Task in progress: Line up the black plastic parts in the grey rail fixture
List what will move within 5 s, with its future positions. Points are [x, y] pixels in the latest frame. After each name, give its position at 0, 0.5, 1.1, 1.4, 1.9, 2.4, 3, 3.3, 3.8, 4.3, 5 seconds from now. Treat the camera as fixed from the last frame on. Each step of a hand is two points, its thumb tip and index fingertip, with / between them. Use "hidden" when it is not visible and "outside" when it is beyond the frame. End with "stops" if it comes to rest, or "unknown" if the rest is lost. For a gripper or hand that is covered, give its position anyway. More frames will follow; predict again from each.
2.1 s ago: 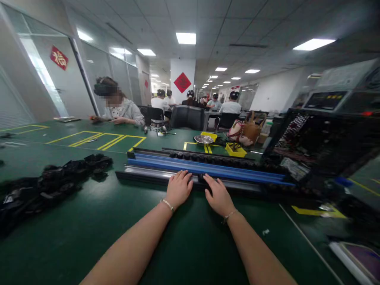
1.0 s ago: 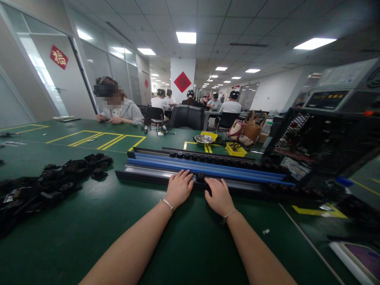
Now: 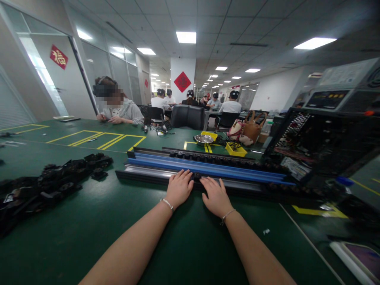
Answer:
small black plastic part: [197, 177] [195, 176] [194, 176] [194, 176] [194, 175] [192, 175] [191, 175] [190, 175] [188, 175] stops
right hand: [205, 194]/[199, 180] [204, 194]/[198, 180] [203, 194]/[196, 180] [204, 192]/[197, 181] [210, 190]/[207, 180] unknown

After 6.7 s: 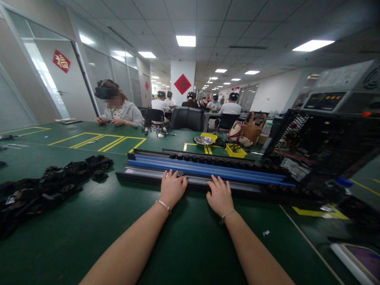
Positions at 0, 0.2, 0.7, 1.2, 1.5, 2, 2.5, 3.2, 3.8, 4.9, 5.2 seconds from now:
small black plastic part: [180, 174] [180, 174] [178, 173] [173, 173] [172, 173] [171, 173] [169, 173] [167, 172] [165, 172] [161, 171] [160, 171]
left hand: [186, 179]/[186, 177] [186, 179]/[186, 177] [183, 178]/[184, 177] [178, 177]/[180, 176] [178, 177]/[179, 177] [176, 176]/[178, 176] [174, 176]/[176, 176] [171, 175]/[174, 177] [168, 174]/[171, 177] [165, 173]/[168, 178] [163, 172]/[167, 178]

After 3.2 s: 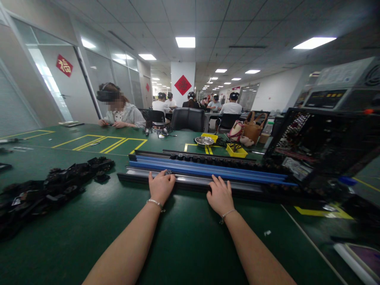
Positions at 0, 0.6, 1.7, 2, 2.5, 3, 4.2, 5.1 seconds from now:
small black plastic part: [168, 173] [165, 172] [162, 172] [160, 172] [159, 172] [158, 171] [152, 171] [148, 170]
left hand: [172, 175]/[174, 178] [169, 174]/[172, 178] [166, 174]/[169, 179] [164, 173]/[168, 178] [164, 173]/[167, 178] [162, 173]/[166, 177] [157, 172]/[160, 173] [152, 172]/[156, 172]

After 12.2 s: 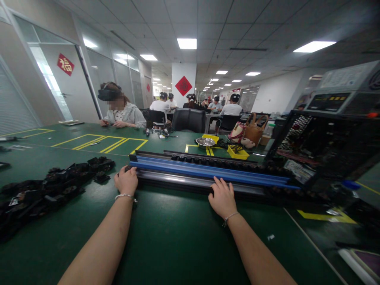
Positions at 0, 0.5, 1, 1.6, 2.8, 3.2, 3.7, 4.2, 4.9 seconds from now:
small black plastic part: hidden hidden [126, 169] [127, 169] [103, 165] hidden hidden hidden hidden
right hand: [212, 194]/[210, 190] [212, 193]/[210, 190] [212, 193]/[210, 190] [213, 193]/[210, 190] [212, 193]/[210, 190] [213, 194]/[210, 190] [217, 190]/[215, 184] [257, 191]/[259, 185] [262, 191]/[268, 185]

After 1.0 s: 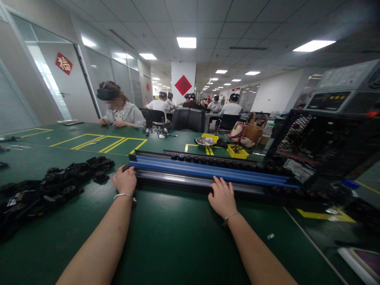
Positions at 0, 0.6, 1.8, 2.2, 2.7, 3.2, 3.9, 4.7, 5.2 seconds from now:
small black plastic part: [126, 169] [126, 168] [102, 165] hidden hidden hidden hidden hidden hidden
left hand: [131, 168]/[130, 168] [131, 169]/[132, 169] [110, 165]/[109, 163] [90, 175]/[83, 177] [104, 169]/[99, 163] [155, 183]/[156, 178] [155, 183]/[154, 180] [155, 183]/[155, 180] [155, 183]/[158, 173]
right hand: [212, 193]/[210, 189] [212, 193]/[210, 190] [212, 193]/[210, 190] [212, 193]/[210, 190] [217, 189]/[214, 184] [257, 190]/[259, 184] [262, 190]/[268, 184] [262, 191]/[262, 185] [261, 190]/[262, 183]

